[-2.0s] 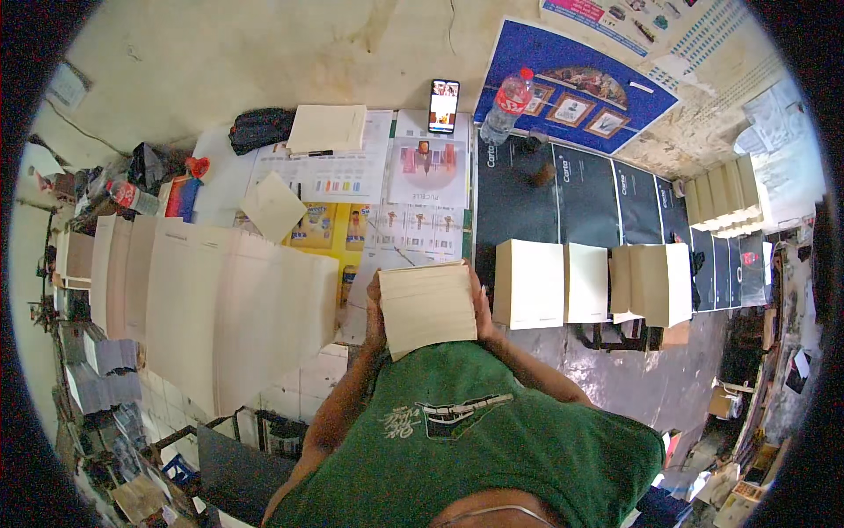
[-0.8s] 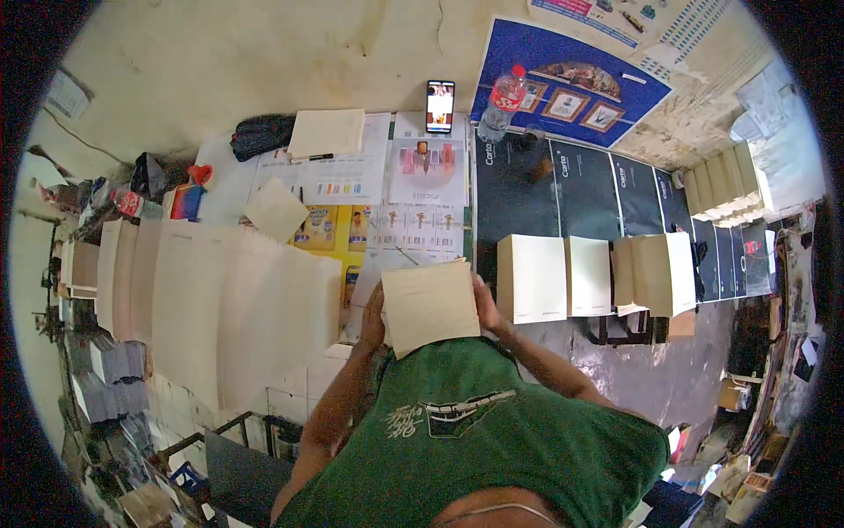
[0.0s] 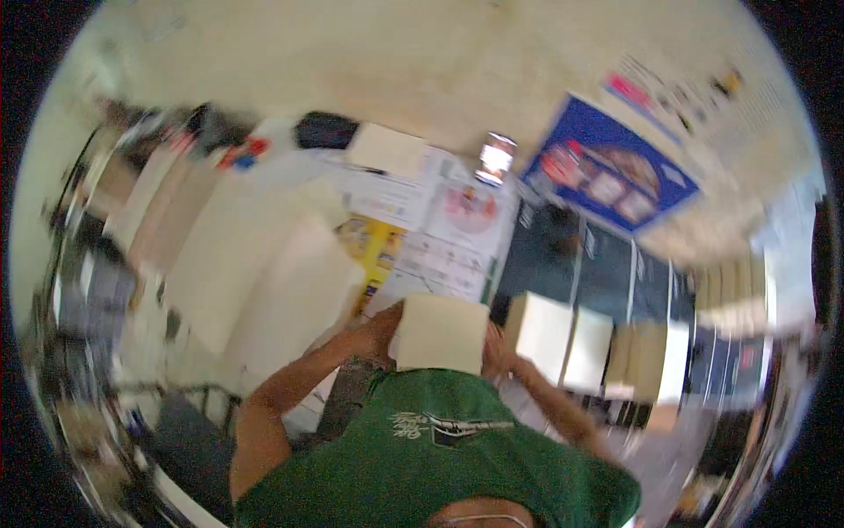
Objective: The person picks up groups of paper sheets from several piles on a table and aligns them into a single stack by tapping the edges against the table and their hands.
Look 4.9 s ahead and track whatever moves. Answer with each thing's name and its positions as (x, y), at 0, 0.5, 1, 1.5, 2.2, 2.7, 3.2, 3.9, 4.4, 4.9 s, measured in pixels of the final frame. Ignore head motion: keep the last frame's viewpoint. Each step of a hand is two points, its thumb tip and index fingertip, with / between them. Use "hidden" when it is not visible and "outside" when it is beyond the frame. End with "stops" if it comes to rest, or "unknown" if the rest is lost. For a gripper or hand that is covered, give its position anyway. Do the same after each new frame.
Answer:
stack of cream paper sheets: (442, 334) (454, 318) (449, 317) (392, 388) (186, 349) (113, 322) (87, 272) (71, 213) (86, 188) (89, 185)
left hand: (396, 360)/(419, 309) (413, 361)/(433, 310) (418, 359)/(433, 305) (344, 429)/(348, 374) (164, 353)/(174, 349) (99, 333)/(111, 326) (76, 276)/(86, 273) (64, 210)/(72, 211) (78, 180)/(86, 184) (81, 177)/(94, 186)
right hand: (469, 356)/(474, 319) (478, 331)/(485, 305) (472, 329)/(478, 305) (404, 355)/(408, 332) (197, 323)/(200, 328) (112, 306)/(119, 314) (88, 259)/(96, 261) (74, 206)/(81, 204) (89, 183)/(93, 185) (89, 179)/(95, 180)

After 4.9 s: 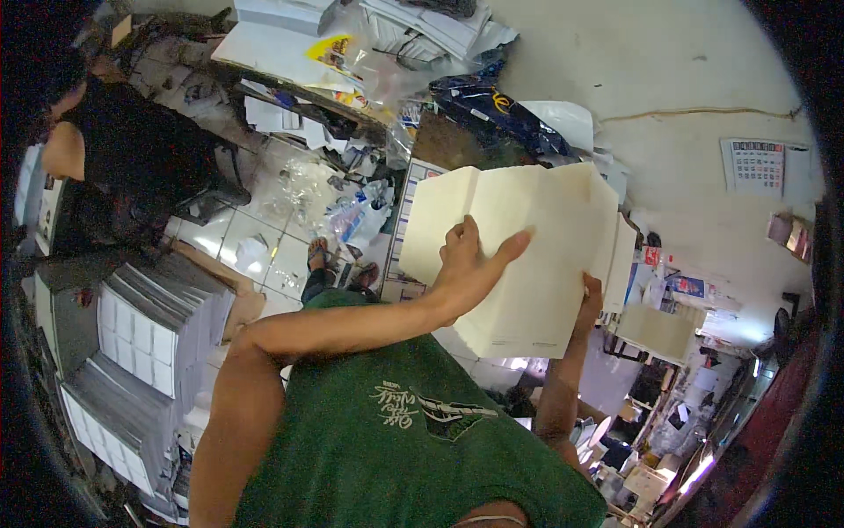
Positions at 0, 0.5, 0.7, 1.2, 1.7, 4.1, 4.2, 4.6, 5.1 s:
stack of cream paper sheets: (527, 261) (526, 244) (530, 239) (520, 255) (526, 255) (565, 287) stops
left hand: (525, 239)/(465, 229) (513, 219)/(458, 218) (515, 222)/(458, 215) (461, 128)/(467, 156) (487, 159)/(484, 163) (357, 227)/(332, 225) (353, 225)/(329, 225) (426, 249)/(397, 238) (515, 289)/(498, 282)
right hand: (586, 274)/(566, 258) (569, 277)/(567, 264) (591, 318)/(599, 305) (488, 326)/(499, 309) (494, 322)/(503, 313) (420, 431)/(412, 426) (431, 409)/(428, 405) (524, 386)/(518, 382) (513, 412)/(509, 410)

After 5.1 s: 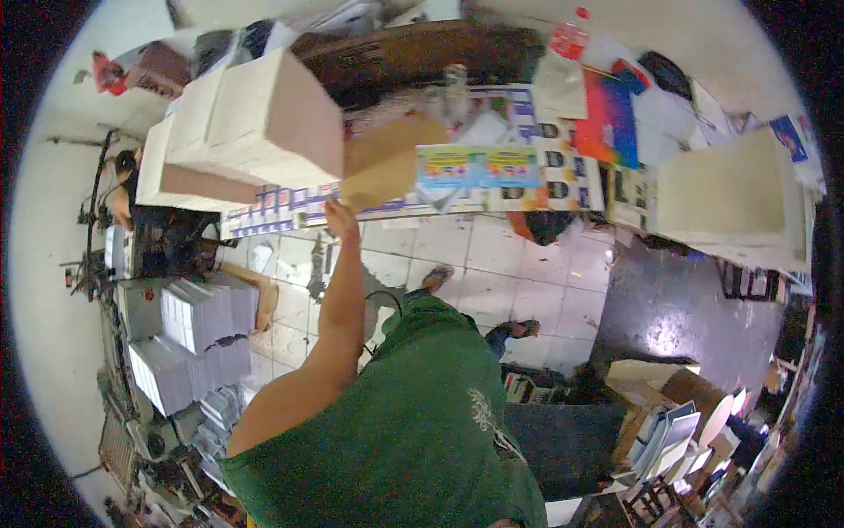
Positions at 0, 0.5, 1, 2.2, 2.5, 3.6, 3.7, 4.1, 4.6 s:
left hand: (347, 190)/(350, 192) (511, 283)/(500, 283) (643, 272)/(633, 270) (742, 299)/(739, 294) (760, 307)/(757, 303) (741, 299)/(731, 295) (742, 298)/(732, 295) (742, 289)/(731, 288) (744, 309)/(739, 300)
right hand: (513, 391)/(513, 389) (621, 378)/(617, 379) (616, 383)/(608, 387) (731, 400)/(724, 406) (714, 398)/(706, 407) (724, 412)/(720, 418) stops

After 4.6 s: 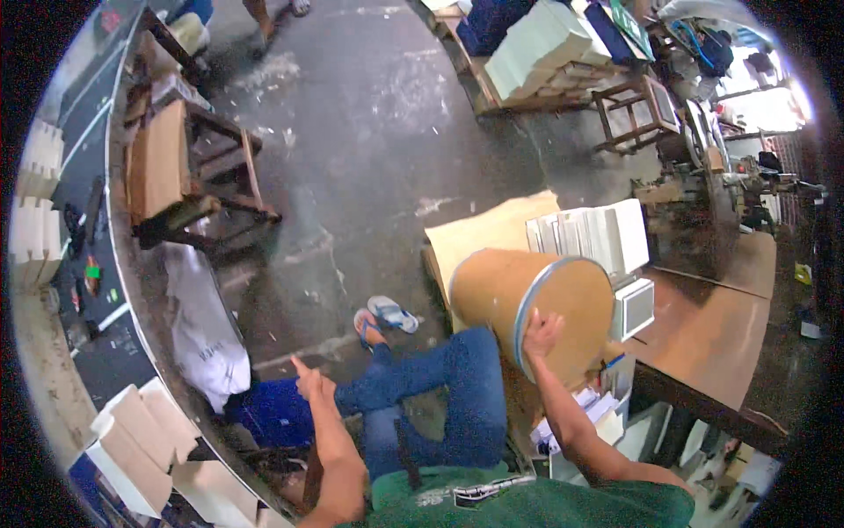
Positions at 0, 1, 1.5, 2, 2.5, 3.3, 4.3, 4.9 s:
left hand: (310, 358)/(307, 372) (309, 363)/(296, 369) (285, 362)/(273, 356) (287, 360)/(290, 353) (292, 374)/(287, 378) (275, 358)/(282, 364) (281, 379)/(282, 364) (306, 389)/(296, 372)

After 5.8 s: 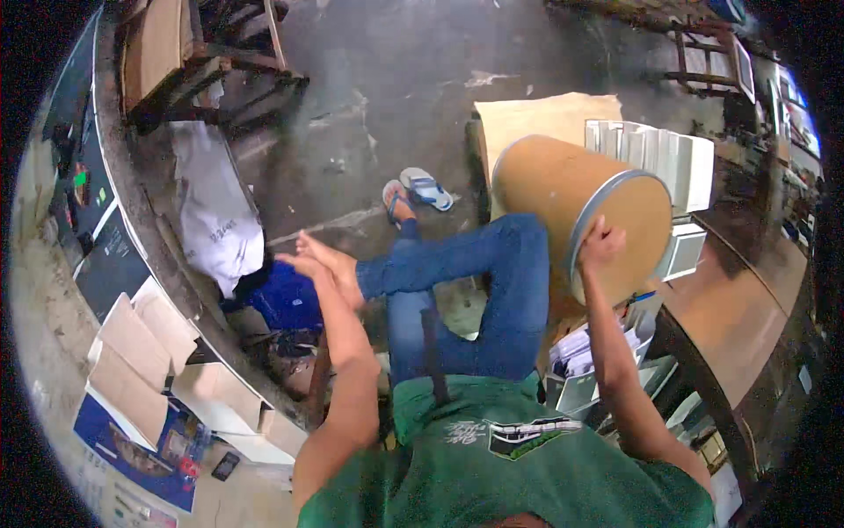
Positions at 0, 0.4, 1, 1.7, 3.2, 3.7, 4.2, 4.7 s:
left hand: (285, 241)/(285, 242) (312, 237)/(307, 249) (302, 233)/(308, 244) (322, 322)/(322, 324) (284, 353)/(285, 357) (274, 314)/(273, 313) (284, 303)/(284, 305) (277, 299)/(273, 296)
right hand: (599, 215)/(602, 232) (597, 216)/(602, 232) (596, 218)/(602, 233) (588, 212)/(595, 222) (583, 210)/(591, 219) stops

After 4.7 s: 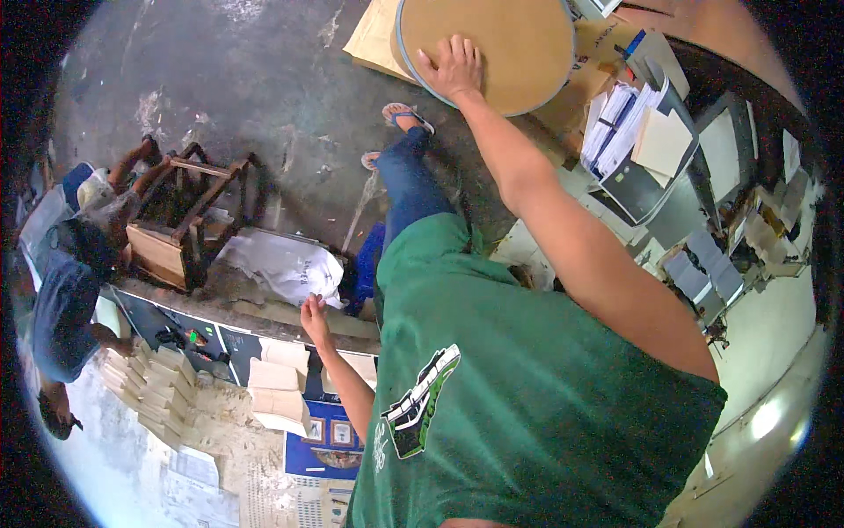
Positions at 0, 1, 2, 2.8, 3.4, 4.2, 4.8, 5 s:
left hand: (311, 295)/(315, 293) (314, 311)/(318, 310) (393, 314)/(398, 313) (402, 166)/(413, 163) (455, 197)/(459, 187) (366, 384)/(376, 377) (396, 401)/(402, 404) (398, 391)/(401, 396)
right hand: (420, 55)/(442, 50) (420, 53)/(441, 48) (373, 49)/(365, 35) (185, 213)/(181, 211) (248, 248)/(242, 247) (337, 380)/(320, 372) (320, 426)/(305, 430) (303, 416)/(287, 420)

